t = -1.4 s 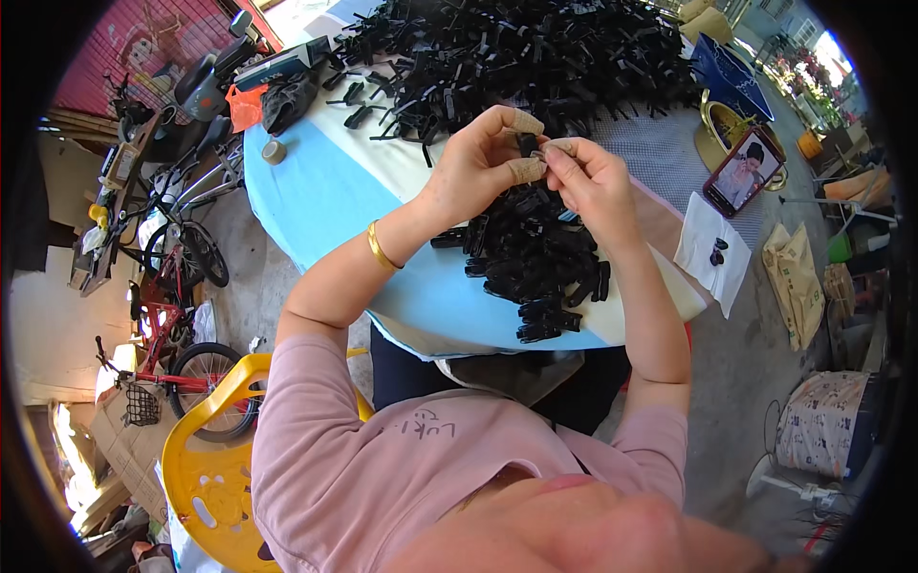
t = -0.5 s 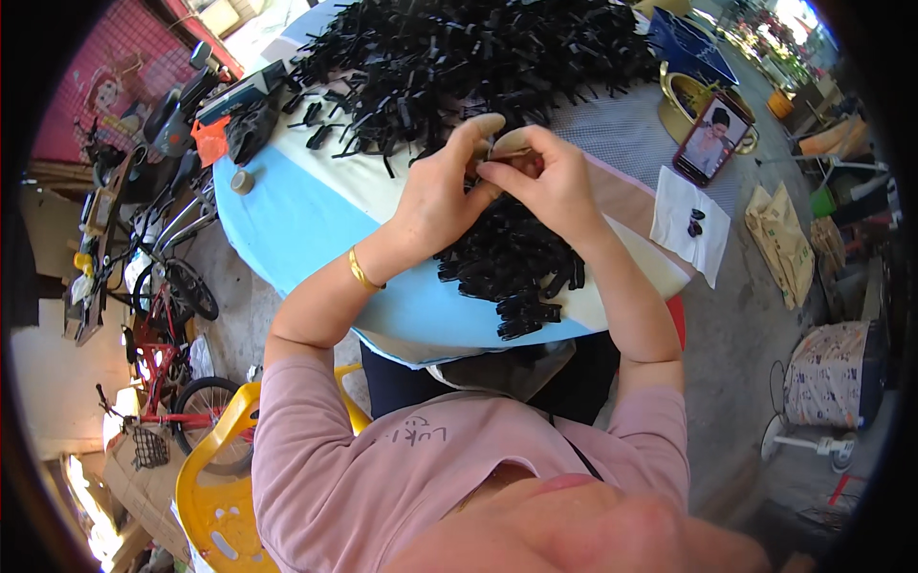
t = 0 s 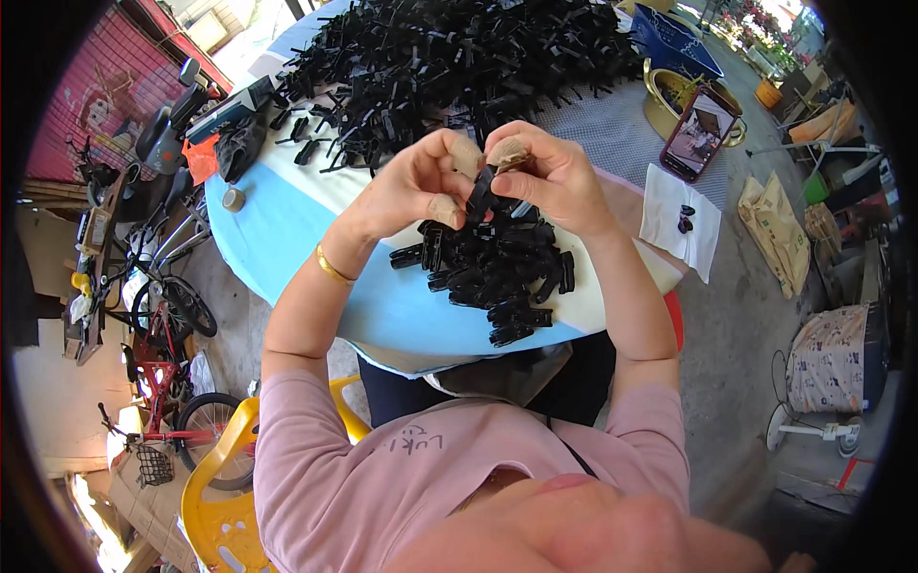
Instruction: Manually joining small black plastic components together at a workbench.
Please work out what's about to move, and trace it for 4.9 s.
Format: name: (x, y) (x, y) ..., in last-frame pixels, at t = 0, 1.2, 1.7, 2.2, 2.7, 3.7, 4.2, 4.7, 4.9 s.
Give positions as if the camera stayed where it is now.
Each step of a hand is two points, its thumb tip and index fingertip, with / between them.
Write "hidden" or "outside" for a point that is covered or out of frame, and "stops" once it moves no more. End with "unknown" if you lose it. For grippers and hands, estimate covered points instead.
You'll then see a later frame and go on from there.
black plastic clip with strap: (482, 192) (472, 159) hidden hidden hidden hidden hidden hidden hidden
black plastic clip with strap: hidden hidden hidden (442, 146) (455, 153) (468, 150) (466, 161) (454, 179) (486, 170)
thin metal hand tool: (509, 163) (486, 161) (490, 154) (485, 156) (482, 168) (485, 155) (482, 158) (480, 161) (510, 160)
left hand: (465, 223)/(479, 169) (477, 172)/(472, 147) (436, 167)/(461, 145) (438, 128)/(436, 108) (458, 147)/(461, 118) (473, 171)/(472, 126) (474, 172)/(469, 145) (486, 183)/(471, 125) (486, 204)/(470, 120)
right hand: (493, 185)/(494, 166) (487, 154)/(482, 163) (494, 151)/(493, 153) (482, 159)/(486, 153) (472, 178)/(474, 164) (488, 153)/(479, 154) (481, 161)/(474, 163) (473, 169)/(480, 155) (490, 176)/(500, 159)

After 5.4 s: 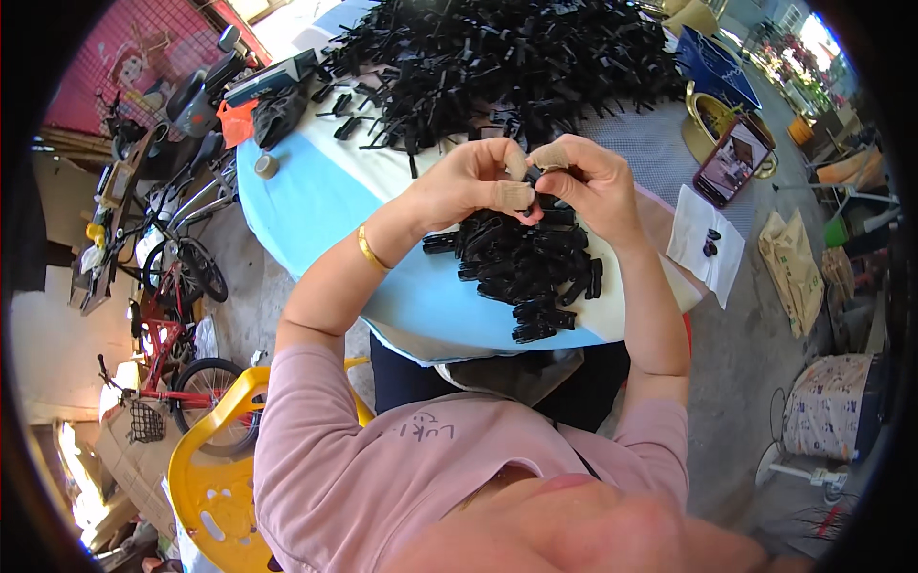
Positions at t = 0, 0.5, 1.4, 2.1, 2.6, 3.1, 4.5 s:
black plastic clip with strap: (529, 186) (521, 149) hidden hidden hidden hidden hidden
thin metal hand tool: (552, 169) (532, 157) hidden (535, 162) (528, 157) hidden (532, 162)
left hand: (523, 197)/(521, 180) (520, 170)/(519, 138) (482, 179)/(493, 163) (510, 162)/(519, 113) (522, 175)/(525, 130) (514, 170)/(517, 147) (519, 171)/(508, 152)
right hand: (539, 183)/(537, 165) (538, 158)/(532, 161) (543, 157)/(540, 153) (520, 175)/(531, 166) (535, 154)/(522, 157) (527, 161)/(517, 167) (539, 160)/(533, 160)

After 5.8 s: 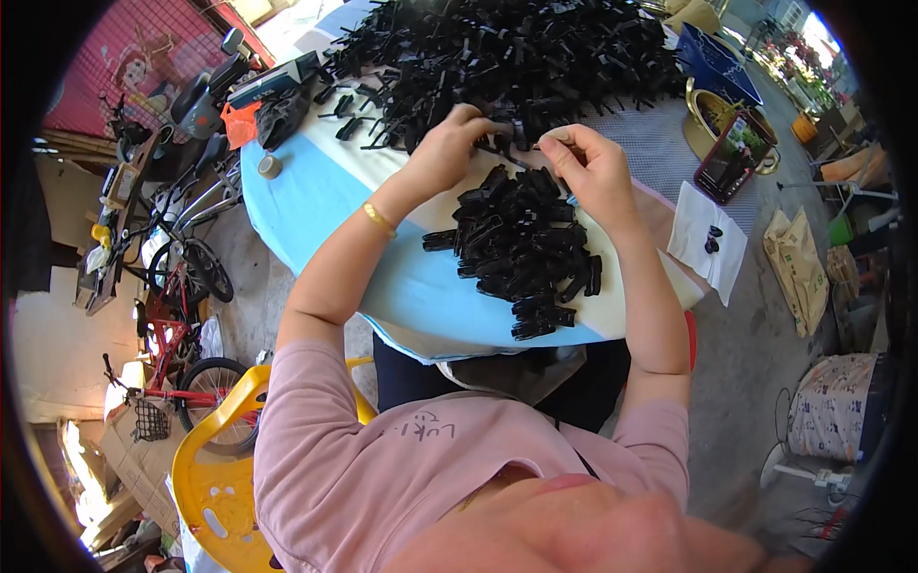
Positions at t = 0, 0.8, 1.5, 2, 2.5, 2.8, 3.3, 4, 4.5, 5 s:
black plastic clip with strap: hidden (510, 148) (511, 148) (509, 151) (541, 169) (524, 190) (519, 143) (527, 161) hidden hidden
thin metal hand tool: (544, 145) (530, 168) (530, 155) (525, 156) (574, 153) (553, 172) (534, 156) (543, 147) (549, 141) (534, 170)
left hand: (471, 145)/(496, 124) (499, 171)/(519, 129) (526, 172)/(524, 133) (527, 168)/(519, 134) (500, 230)/(533, 135) (511, 208)/(520, 173) (519, 162)/(514, 134) (523, 172)/(527, 140) (501, 156)/(521, 150) (517, 180)/(518, 174)
right hand: (546, 143)/(544, 143) (523, 178)/(528, 170) (536, 152)/(524, 156) (533, 152)/(524, 155) (547, 169)/(550, 151) (534, 187)/(529, 165) (539, 156)/(535, 157) (559, 147)/(551, 155) (551, 140)/(550, 143) (532, 179)/(529, 170)

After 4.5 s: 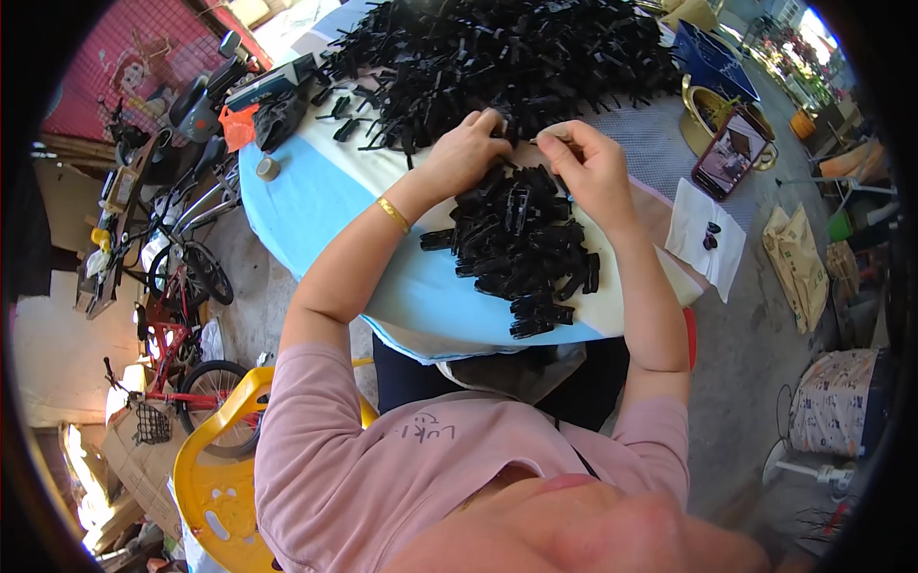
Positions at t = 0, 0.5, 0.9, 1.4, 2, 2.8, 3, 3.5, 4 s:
black plastic clip with strap: hidden (499, 159) (506, 135) (514, 140) (515, 141) (479, 118) (486, 132) (521, 161) (506, 143)
thin metal hand tool: (541, 140) (526, 170) (529, 169) (529, 159) (524, 152) (542, 146) (540, 160) (543, 149) (524, 151)
left hand: (495, 157)/(514, 150) (510, 180)/(511, 173) (506, 159)/(504, 116) (519, 180)/(513, 111) (515, 159)/(511, 129) (474, 116)/(483, 90) (465, 117)/(490, 103) (522, 175)/(529, 138) (514, 162)/(513, 129)
right hand: (543, 139)/(542, 142) (525, 178)/(521, 170) (521, 177)/(526, 168) (523, 166)/(516, 155) (526, 152)/(524, 151) (529, 150)/(535, 138) (524, 165)/(533, 160) (522, 155)/(532, 145) (530, 152)/(515, 151)

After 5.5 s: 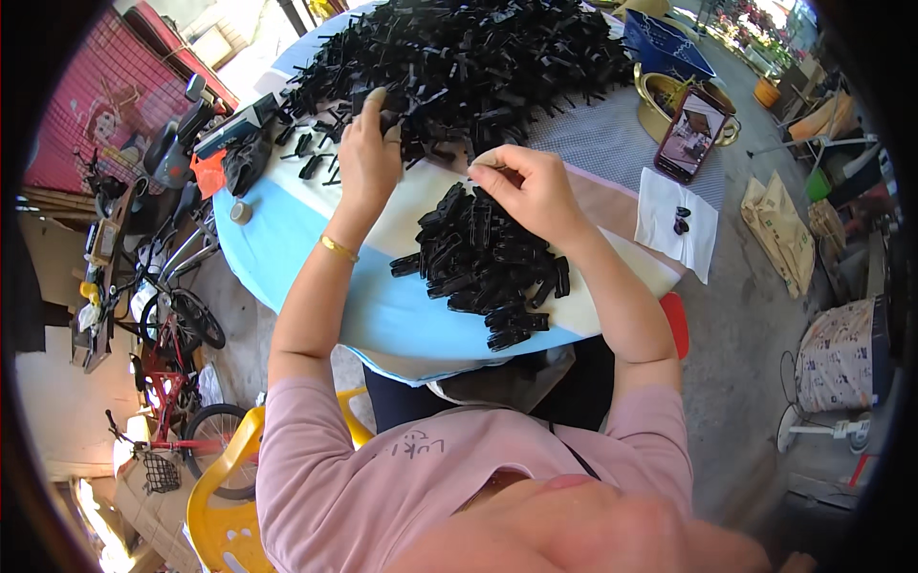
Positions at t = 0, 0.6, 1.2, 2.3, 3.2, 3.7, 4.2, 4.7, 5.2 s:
black plastic clip with strap: (387, 117) (458, 160) (459, 166) (460, 191) (475, 201) (465, 168) (467, 172) hidden hidden
left hand: (394, 129)/(383, 94) (459, 171)/(462, 138) (472, 186)/(469, 149) (475, 199)/(467, 145) (464, 212)/(469, 198) (472, 184)/(461, 158) (468, 186)/(464, 163) (383, 161)/(358, 132) (426, 153)/(428, 131)
right hand: (475, 172)/(479, 169) (469, 186)/(475, 171) (478, 170)/(470, 170) (466, 190)/(474, 170) (488, 188)/(480, 182) (480, 173)/(478, 174) (479, 174)/(478, 182) (497, 151)/(496, 149) (477, 169)/(479, 150)

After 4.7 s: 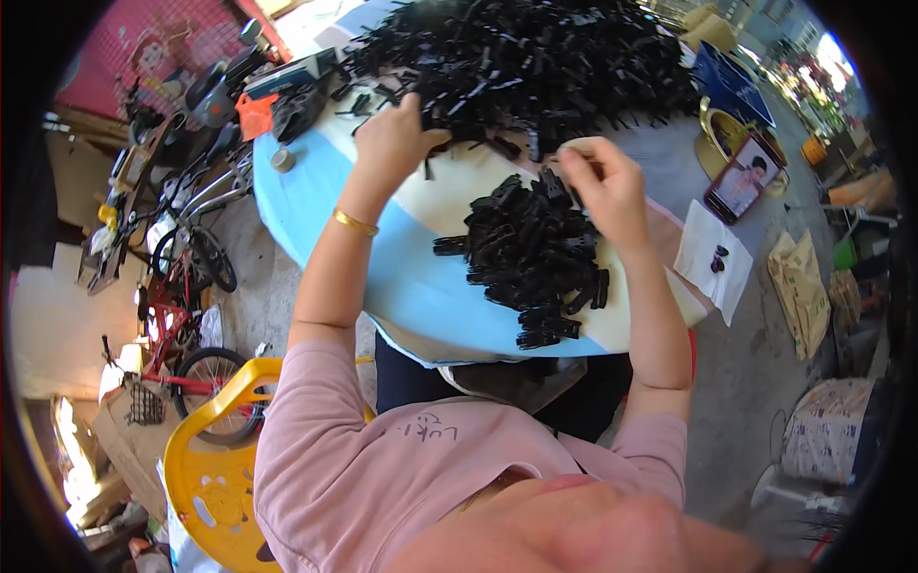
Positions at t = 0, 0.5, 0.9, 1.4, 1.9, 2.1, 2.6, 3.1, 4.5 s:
black plastic clip with strap: hidden (503, 141) (528, 183) (521, 157) (522, 164) (526, 169) (525, 188) (546, 187) hidden
thin metal hand tool: (556, 158) (550, 158) (543, 174) (542, 165) (540, 165) (546, 168) (559, 174) (569, 170) (575, 146)
left hand: (445, 137)/(424, 103) (496, 138)/(501, 117) (522, 177)/(533, 149) (533, 179)/(528, 143) (537, 181)/(530, 156) (535, 179)/(529, 161) (536, 215)/(544, 138) (534, 198)/(537, 184) (537, 172)/(537, 152)
right hand: (567, 152)/(565, 150) (544, 165)/(549, 148) (536, 177)/(542, 174) (550, 162)/(540, 159) (540, 172)/(530, 173) (543, 171)/(534, 177) (544, 184)/(551, 169) (557, 176)/(553, 164) (582, 145)/(573, 146)

